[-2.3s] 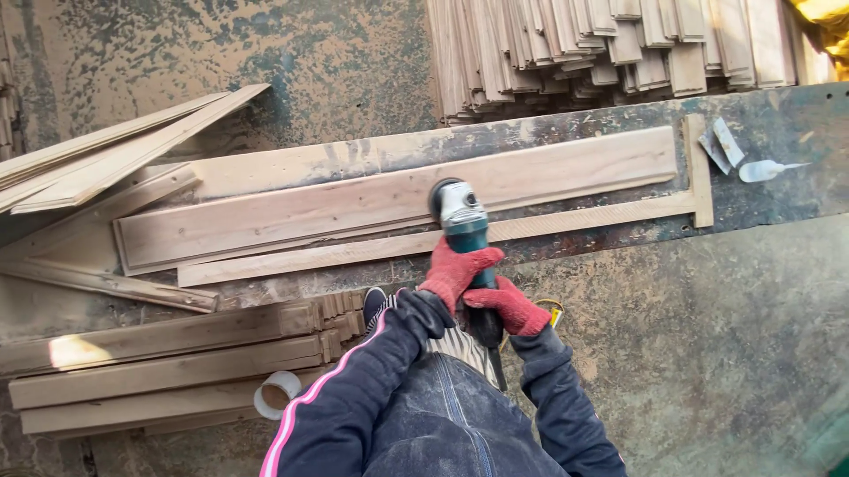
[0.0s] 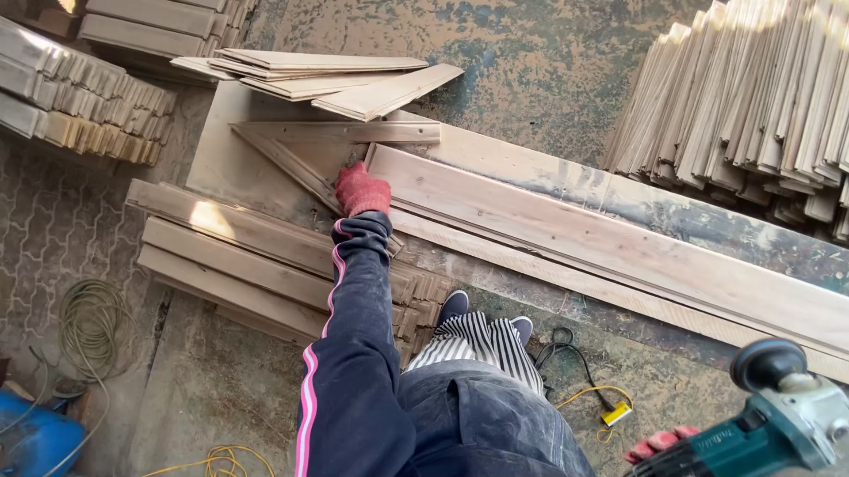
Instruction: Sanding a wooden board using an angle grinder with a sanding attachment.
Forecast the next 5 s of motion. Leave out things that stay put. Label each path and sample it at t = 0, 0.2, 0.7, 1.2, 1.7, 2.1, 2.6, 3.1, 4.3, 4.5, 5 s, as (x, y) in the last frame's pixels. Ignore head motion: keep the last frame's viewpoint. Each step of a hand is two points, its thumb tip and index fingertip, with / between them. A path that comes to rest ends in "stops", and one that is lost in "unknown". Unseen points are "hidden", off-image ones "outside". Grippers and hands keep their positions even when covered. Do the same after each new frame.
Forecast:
teal angle grinder: (749, 431) (704, 386) (501, 270) (478, 260) (383, 225) (412, 234) (416, 239) (416, 242) (374, 234) (424, 237) (629, 291)
long pale wooden board: (610, 257) (589, 247) stops
left hand: (372, 187)/(364, 173) (422, 208)/(387, 178) (517, 282)/(519, 269) (488, 265)/(489, 256) (404, 217)/(403, 215) (426, 226)/(425, 223) (424, 240)/(431, 232) (422, 245)/(432, 235) (395, 225)/(395, 220) (447, 232)/(447, 227) (650, 304)/(648, 289)
right hand: outside/(683, 427) (659, 438)/(649, 385) (510, 334)/(498, 314) (498, 316)/(498, 308) (392, 270)/(407, 269) (424, 280)/(438, 279) (441, 288)/(445, 286) (443, 293)/(449, 289) (383, 282)/(401, 274) (431, 292)/(447, 285) (630, 351)/(621, 342)

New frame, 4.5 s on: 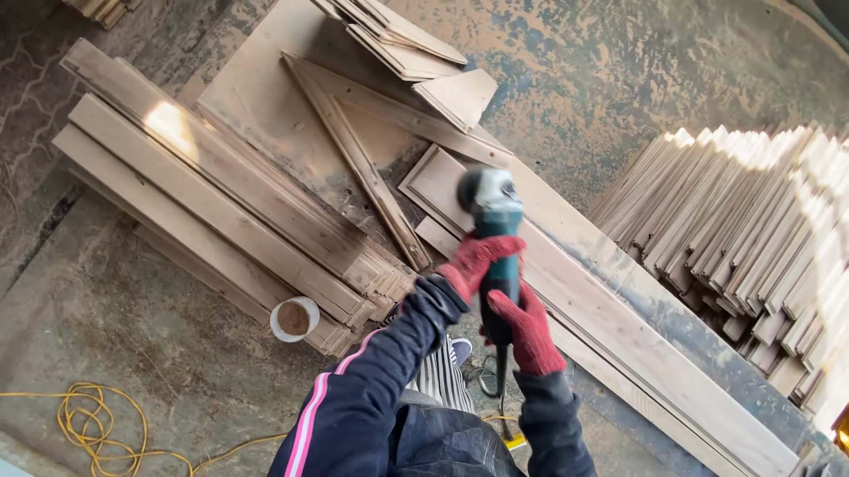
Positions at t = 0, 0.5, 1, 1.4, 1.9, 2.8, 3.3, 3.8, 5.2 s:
teal angle grinder: (497, 238) (630, 368) (567, 297) (479, 228) (558, 316) (546, 298) (545, 308) (491, 264) (451, 204)
left hand: (524, 246)/(514, 238) (658, 389)/(646, 373) (585, 314)/(580, 305) (496, 231)/(494, 229) (576, 334)/(571, 322) (570, 315)/(555, 299) (562, 322)/(551, 304) (518, 277)/(502, 264) (473, 203)/(453, 200)
right hand: (492, 295)/(498, 294) (607, 417)/(594, 404) (547, 352)/(539, 343) (463, 279)/(473, 274) (533, 364)/(539, 358) (511, 340)/(522, 343) (506, 351)/(518, 352) (456, 320)/(475, 314) (429, 262)/(443, 252)

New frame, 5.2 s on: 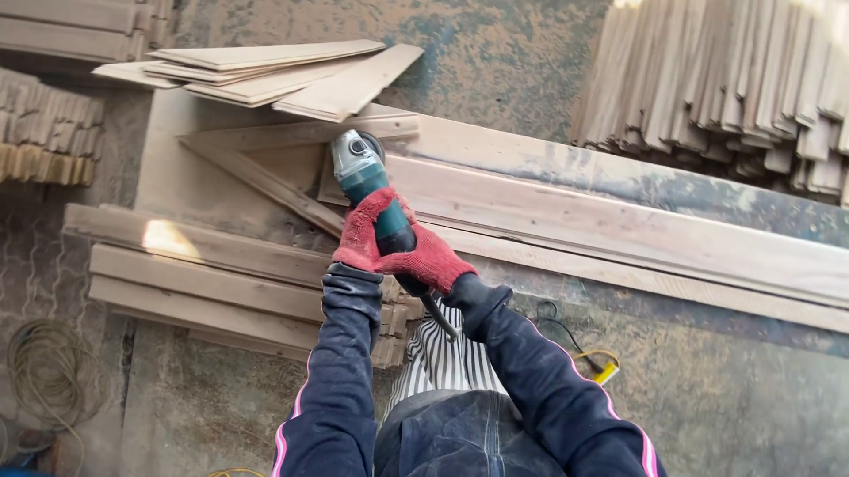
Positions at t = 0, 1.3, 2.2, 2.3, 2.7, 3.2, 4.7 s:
teal angle grinder: (375, 201) (481, 242) (550, 264) (559, 266) (450, 229) (604, 276) (487, 266)
left hand: (400, 186)/(391, 191) (506, 235)/(489, 230) (579, 271)/(559, 255) (585, 274)/(563, 258) (475, 221)/(459, 216) (629, 284)/(606, 266) (509, 271)/(503, 254)
right hand: (369, 270)/(391, 248) (466, 311)/(485, 297) (522, 329)/(539, 319) (529, 330)/(546, 323) (444, 301)/(457, 280) (572, 335)/(582, 333) (474, 339)/(483, 327)

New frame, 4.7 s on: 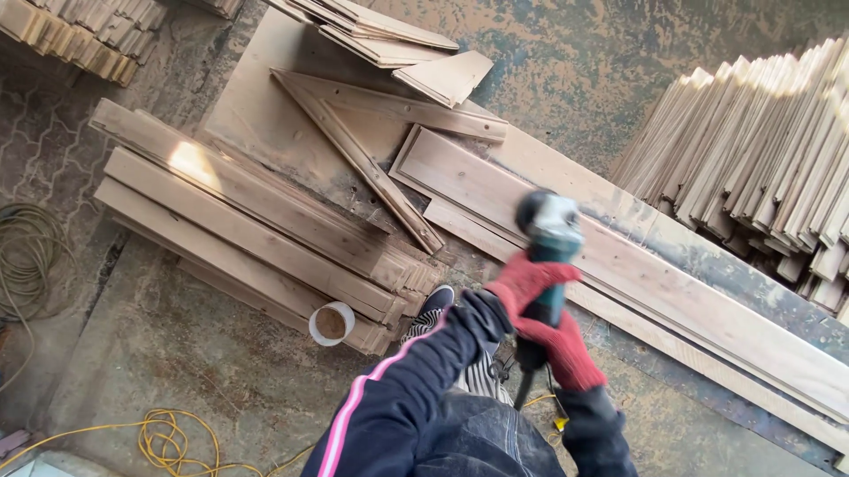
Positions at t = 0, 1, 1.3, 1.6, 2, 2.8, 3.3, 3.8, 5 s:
teal angle grinder: (548, 261) (451, 209) (472, 218) (489, 233) (434, 207) (611, 325) (495, 244) (578, 314) (599, 308)
left hand: (571, 272)/(561, 257) (479, 213)/(463, 204) (493, 222)/(481, 214) (518, 243)/(503, 230) (457, 211)/(446, 209) (631, 340)/(610, 316) (525, 252)/(507, 241) (602, 335)/(580, 307) (633, 330)/(605, 304)
right hand: (516, 325)/(523, 317) (421, 277)/(441, 263) (438, 289)/(458, 275) (451, 304)/(471, 291) (417, 281)/(432, 258) (576, 367)/(578, 365) (482, 302)/(487, 294) (542, 368)/(546, 365) (570, 355)/(570, 353)

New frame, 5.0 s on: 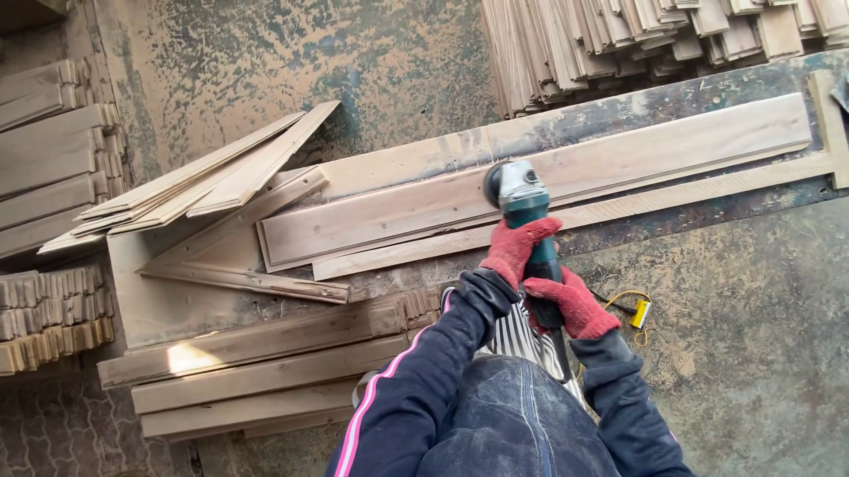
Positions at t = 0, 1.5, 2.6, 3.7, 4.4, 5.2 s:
teal angle grinder: (528, 227) (488, 221) (432, 213) (500, 226) (545, 218) (525, 226)
left hand: (565, 224)/(539, 218) (524, 207)/(500, 211) (461, 195)/(445, 201) (546, 216)/(512, 220) (594, 218)/(559, 214) (567, 227)/(537, 224)
right hand: (527, 286)/(536, 282) (509, 281)/(514, 268) (462, 268)/(470, 255) (520, 292)/(528, 280) (553, 288)/(560, 281) (533, 298)/(542, 290)

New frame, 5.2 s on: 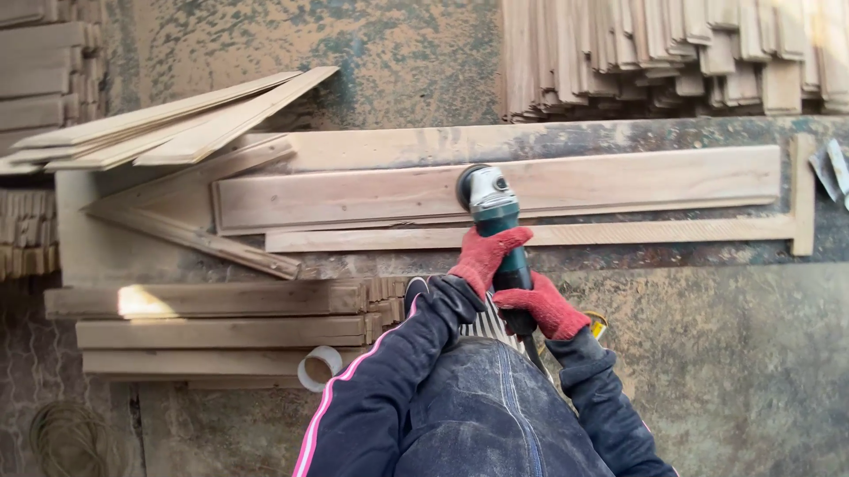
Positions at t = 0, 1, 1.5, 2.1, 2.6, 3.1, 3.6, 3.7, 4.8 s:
teal angle grinder: (497, 227) (516, 229) (557, 220) (502, 245) (540, 243) (433, 252) (543, 220) (525, 218) (504, 223)
long pale wooden board: (504, 189) (504, 189) (490, 185) (516, 184) (515, 181) (508, 177) (501, 174) (499, 175) (513, 172)
left hand: (536, 234)/(509, 226) (542, 234)/(524, 220) (402, 169)/(394, 170) (394, 175)/(395, 165) (391, 174)/(391, 161) (363, 164)/(378, 153) (363, 166)/(381, 154) (364, 167)/(379, 154) (374, 165)/(379, 165)
right hand: (493, 299)/(504, 292) (499, 268)/(508, 257) (534, 252)/(545, 239) (475, 290)/(490, 262) (506, 284)/(522, 263) (414, 301)/(430, 261) (501, 258)/(524, 238) (489, 259)/(510, 236) (479, 258)/(492, 230)

